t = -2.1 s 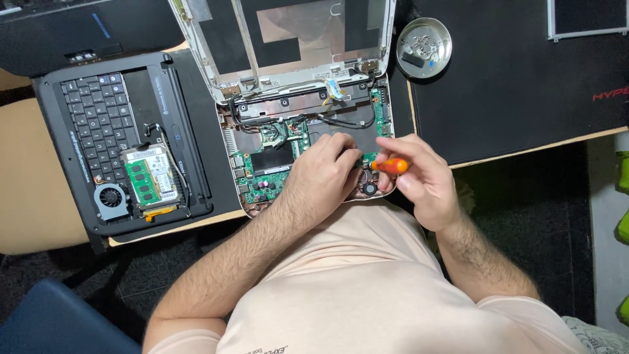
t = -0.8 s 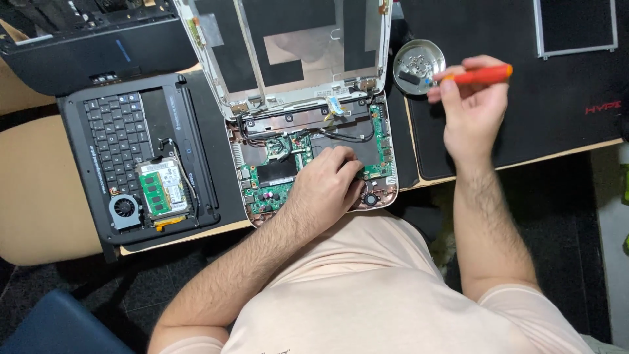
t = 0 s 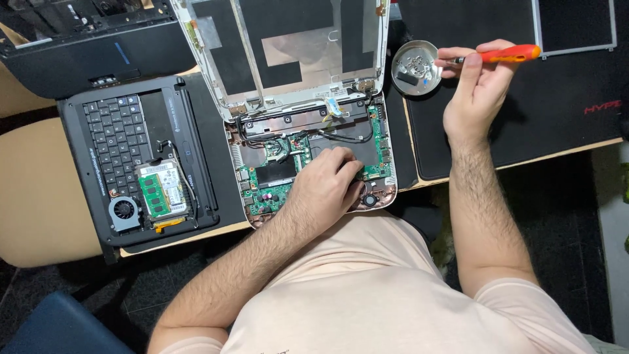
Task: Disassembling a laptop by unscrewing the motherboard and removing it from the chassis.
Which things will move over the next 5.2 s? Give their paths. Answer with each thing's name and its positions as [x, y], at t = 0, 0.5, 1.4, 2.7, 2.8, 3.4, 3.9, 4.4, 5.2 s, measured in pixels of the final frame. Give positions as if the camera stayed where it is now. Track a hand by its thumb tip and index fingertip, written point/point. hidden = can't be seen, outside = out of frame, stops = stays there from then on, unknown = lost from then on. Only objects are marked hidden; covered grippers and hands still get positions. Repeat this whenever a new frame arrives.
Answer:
orange-red screwdriver: [496, 56] [406, 79] [394, 95] stops
right hand: [478, 54]/[479, 51] [392, 96]/[430, 51] [377, 100]/[407, 82] [412, 82]/[414, 72] [393, 98]/[407, 86] [399, 86]/[406, 70] [388, 86]/[401, 79] [393, 90]/[406, 79] [392, 92]/[405, 79]

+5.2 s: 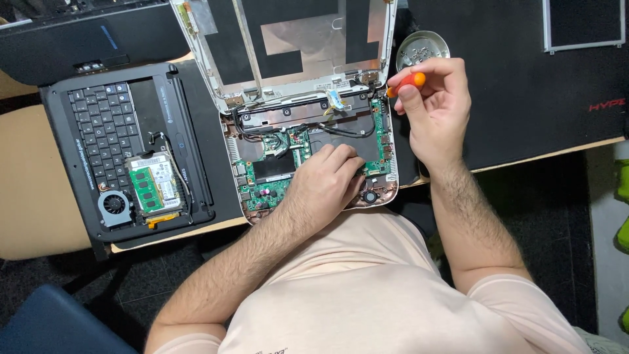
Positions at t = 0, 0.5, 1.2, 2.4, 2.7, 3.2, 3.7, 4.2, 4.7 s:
orange-red screwdriver: [405, 86] [406, 85] [401, 81] [401, 82] [411, 83] [417, 83] [436, 80] [496, 35] [511, 63]
L-shaped green circuit board: [382, 139] [382, 139] [382, 139] [382, 139] [382, 139] [384, 139] [382, 143] [342, 153] [318, 168]
left hand: [362, 173]/[360, 162] [361, 173]/[360, 163] [361, 174]/[360, 162] [361, 174]/[359, 162] [361, 175]/[359, 162] [360, 175]/[358, 164] [359, 176]/[358, 167] [329, 192]/[324, 179] [307, 208]/[300, 195]
right hand: [402, 85]/[415, 71] [404, 83]/[415, 72] [414, 78]/[402, 63] [408, 86]/[405, 53] [411, 80]/[414, 60] [418, 81]/[422, 62] [444, 77]/[448, 64] [464, 30]/[466, 31] [475, 73]/[472, 67]

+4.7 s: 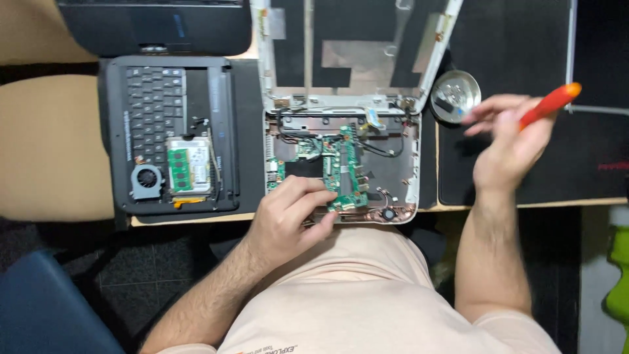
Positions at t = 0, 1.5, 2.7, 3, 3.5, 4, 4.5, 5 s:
orange-red screwdriver: [541, 109] [365, 162] [479, 156] [470, 153] [466, 156] [467, 159] [448, 174] [356, 194]
L-shaped green circuit board: [352, 173] [130, 117] [153, 120] stops
left hand: [335, 209]/[332, 194] [107, 147]/[108, 139] [313, 189]/[276, 148] [283, 199]/[269, 146] [333, 194]/[309, 154] [299, 212]/[288, 165] [316, 225]/[290, 178] [305, 225]/[273, 190]
right hand: [506, 113]/[504, 107] [338, 179]/[354, 173] [451, 148]/[462, 166] [436, 148]/[449, 158] [428, 154]/[445, 161] [430, 151]/[450, 163] [445, 180]/[420, 174] [344, 200]/[367, 180]

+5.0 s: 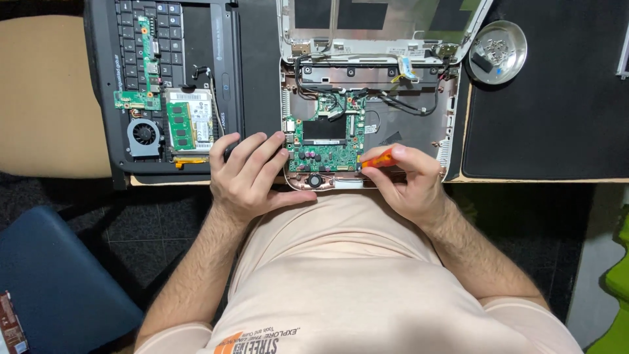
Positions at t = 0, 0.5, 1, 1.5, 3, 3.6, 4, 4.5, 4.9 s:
orange-red screwdriver: [379, 159] [374, 160] [358, 173] [366, 172] [363, 170] [366, 168] [379, 160] [507, 119] [572, 79]
left hand: [321, 193]/[286, 153] [320, 191]/[285, 155] [318, 190]/[284, 155] [317, 190]/[283, 157] [319, 190]/[284, 158] [318, 190]/[284, 157] [318, 190]/[284, 157] [321, 205]/[283, 159] [310, 204]/[283, 158]
right hand: [364, 166]/[394, 144] [358, 163]/[387, 147] [360, 181]/[354, 182] [387, 162]/[355, 167] [378, 163]/[349, 164] [366, 173]/[352, 162] [375, 165]/[367, 151] [517, 111]/[524, 109] [552, 69]/[556, 70]

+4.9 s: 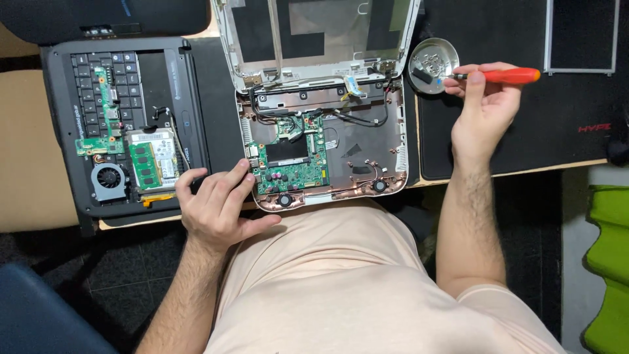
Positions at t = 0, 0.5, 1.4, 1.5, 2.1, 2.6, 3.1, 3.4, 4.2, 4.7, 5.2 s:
orange-red screwdriver: [496, 76] [503, 80] [272, 190] [269, 191] [258, 201] [262, 200] [257, 193] [258, 192] [259, 197] [268, 185] [296, 167]
left hand: [281, 220]/[250, 180] [279, 206]/[251, 178] [242, 194]/[248, 179] [242, 194]/[248, 179] [241, 195]/[248, 180] [239, 195]/[247, 181] [242, 196]/[247, 180] [248, 197]/[250, 182] stops
right hand: [478, 69]/[483, 70] [485, 73]/[491, 69] [270, 196]/[271, 182] [269, 197]/[269, 185] [259, 210]/[254, 196] [260, 204]/[253, 200] [265, 186]/[243, 188] [264, 189]/[248, 193] [267, 193]/[245, 182] [264, 195]/[257, 174] [300, 173]/[300, 149]

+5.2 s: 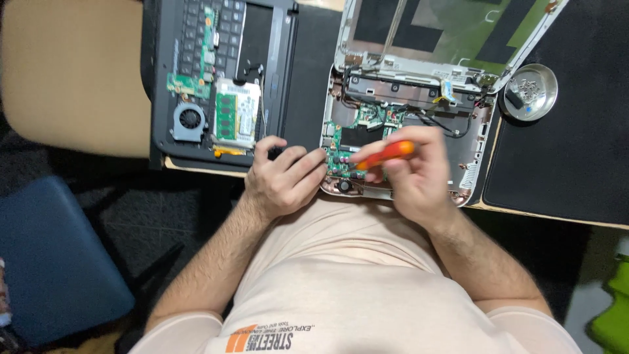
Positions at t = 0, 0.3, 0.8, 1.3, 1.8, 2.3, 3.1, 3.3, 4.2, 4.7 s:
orange-red screwdriver: [384, 155] [529, 133] [608, 104] outside [440, 98] [385, 94] [374, 101] [368, 95] [378, 92] [376, 99]
left hand: [322, 170]/[327, 167] [325, 170]/[325, 169] [321, 157]/[335, 145] [316, 151]/[337, 138] [331, 156]/[343, 139] [374, 177]/[357, 129] [377, 177]/[357, 121] stops
right hand: [391, 162]/[391, 139] [531, 135]/[542, 118] [596, 88]/[590, 92] [623, 94]/[617, 92] [413, 110]/[471, 70] [376, 97]/[397, 75] [366, 104]/[381, 89] [374, 99]/[366, 85] [399, 81]/[366, 70] [384, 94]/[382, 76]

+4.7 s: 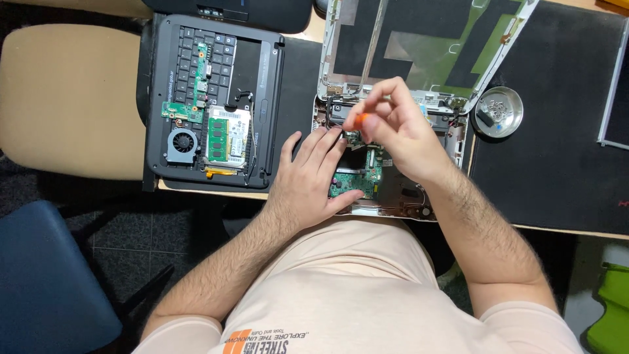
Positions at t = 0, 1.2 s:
right hand: [366, 117]/[364, 101] [349, 130]/[353, 112]

